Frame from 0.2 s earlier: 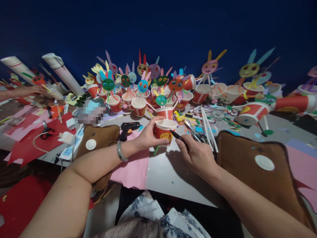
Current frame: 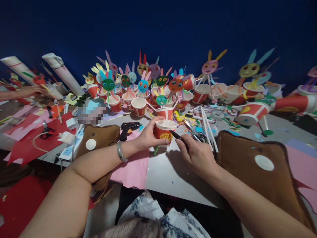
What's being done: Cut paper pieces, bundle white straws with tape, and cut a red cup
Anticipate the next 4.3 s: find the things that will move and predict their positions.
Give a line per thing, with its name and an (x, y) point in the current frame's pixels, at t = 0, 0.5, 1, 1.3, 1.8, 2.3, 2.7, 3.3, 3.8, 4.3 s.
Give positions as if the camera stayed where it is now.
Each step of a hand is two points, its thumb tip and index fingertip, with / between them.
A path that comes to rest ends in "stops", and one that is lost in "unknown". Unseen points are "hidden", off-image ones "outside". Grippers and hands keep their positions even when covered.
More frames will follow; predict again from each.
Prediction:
left hand: (171, 143)/(165, 119) (172, 143)/(165, 123) (171, 143)/(164, 123) (171, 142)/(164, 123) (171, 142)/(163, 123) (171, 141)/(163, 122) (171, 143)/(164, 123) (171, 143)/(165, 124) (171, 145)/(165, 125) (167, 138)/(165, 125)

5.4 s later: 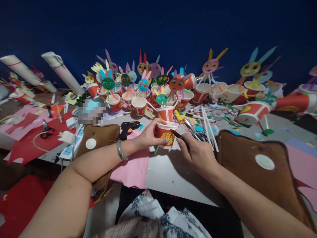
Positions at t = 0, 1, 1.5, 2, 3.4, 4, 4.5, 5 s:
red paper cup with yellow emblem: (166, 134) (165, 137) (164, 135) (163, 131) (160, 128) stops
small dark scissors: (178, 136) (176, 137) (175, 138) stops
left hand: (170, 142)/(166, 125) (170, 135)/(166, 131) (168, 136)/(167, 133) (167, 133)/(166, 136) (166, 136)/(163, 140) (166, 136)/(162, 141) (166, 137)/(163, 142) (168, 138)/(165, 140)
right hand: (177, 140)/(180, 142) (176, 141)/(180, 143) (175, 142)/(179, 145) (175, 142)/(179, 145) (173, 142)/(177, 150) (173, 142)/(177, 151) (173, 141)/(179, 151) (176, 143)/(179, 146)

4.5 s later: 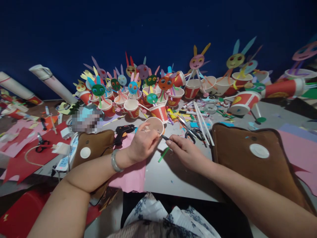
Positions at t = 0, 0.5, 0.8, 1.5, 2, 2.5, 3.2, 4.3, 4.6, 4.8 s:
red paper cup with yellow emblem: (154, 130) (154, 129) (153, 129) (154, 130) (154, 131) (155, 130) (155, 131) (156, 131) (158, 130) (161, 132)
small dark scissors: (165, 138) (167, 138) (166, 138) (167, 138) (167, 138) (167, 138) (167, 138) (168, 138) (176, 130) (180, 124)
left hand: (159, 138)/(156, 143) (161, 138)/(158, 141) (162, 138)/(158, 141) (161, 138)/(158, 140) (162, 138)/(158, 140) (161, 138)/(159, 140) (162, 138)/(159, 139) (161, 136)/(159, 139) (158, 129)/(155, 131) (159, 129)/(155, 128)
right hand: (166, 141)/(173, 150) (170, 142)/(174, 145) (176, 141)/(175, 145) (168, 142)/(171, 147) (174, 142)/(173, 145) (167, 137)/(176, 147) (171, 142)/(173, 146) (167, 140)/(173, 148) (172, 134)/(180, 142) (177, 128)/(182, 136)

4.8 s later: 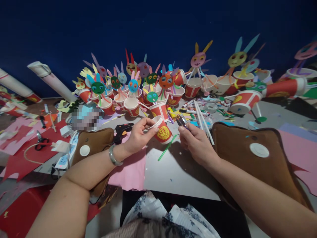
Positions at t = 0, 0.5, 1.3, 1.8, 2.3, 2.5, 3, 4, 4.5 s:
red paper cup with yellow emblem: (161, 130) (166, 136) (165, 136) (166, 136) (167, 129) (171, 128) (163, 130) (158, 128) (158, 128)
small dark scissors: (181, 122) (182, 124) (181, 128) (180, 130) (185, 130) (187, 133) (183, 145) (177, 143) (172, 138)
left hand: (159, 127)/(155, 127) (158, 130)/(157, 127) (162, 138)/(161, 120) (163, 139)/(160, 120) (162, 133)/(156, 121) (165, 141)/(164, 120) (169, 144)/(165, 123) (164, 137)/(159, 120) (165, 137)/(159, 119)
right hand: (178, 127)/(182, 135) (174, 126)/(174, 134) (173, 136)/(174, 135) (172, 139)/(176, 139) (169, 137)/(172, 129) (168, 138)/(179, 136) (170, 146)/(181, 149) (166, 144)/(177, 148) (171, 142)/(172, 145)

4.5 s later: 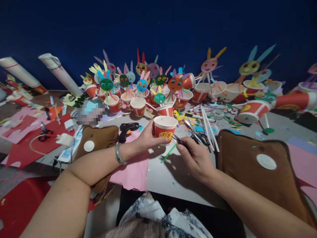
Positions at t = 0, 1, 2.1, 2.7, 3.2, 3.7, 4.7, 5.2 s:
small dark scissors: (179, 141) (178, 139) (178, 138) (176, 137) (176, 136) (175, 137) (174, 138) (172, 139)
left hand: (173, 140)/(166, 121) (172, 142)/(167, 124) (173, 143)/(166, 124) (172, 141)/(164, 120) (169, 140)/(165, 128) (168, 135)/(163, 132) (163, 136)/(164, 139) (162, 135)/(162, 138)
right hand: (178, 145)/(178, 148) (177, 141)/(179, 148) (177, 140)/(180, 147) (176, 140)/(180, 148) (175, 139)/(180, 146) (173, 139)/(179, 147) (173, 142)/(176, 146) (171, 140)/(177, 150)

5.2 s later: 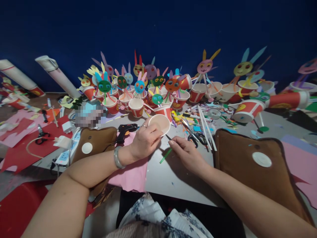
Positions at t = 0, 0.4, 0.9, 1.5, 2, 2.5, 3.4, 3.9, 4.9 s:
small dark scissors: (170, 139) (172, 138) (172, 138) (172, 139) (174, 135) (176, 135) stops
left hand: (160, 135)/(161, 139) (162, 136)/(161, 140) (161, 137)/(163, 139) (163, 137)/(162, 141) (165, 138)/(167, 130) (169, 140)/(159, 114) stops
right hand: (169, 140)/(175, 149) (171, 142)/(175, 147) (171, 142)/(175, 147) (170, 142)/(174, 147) (173, 138)/(178, 146) (175, 138)/(179, 145) stops

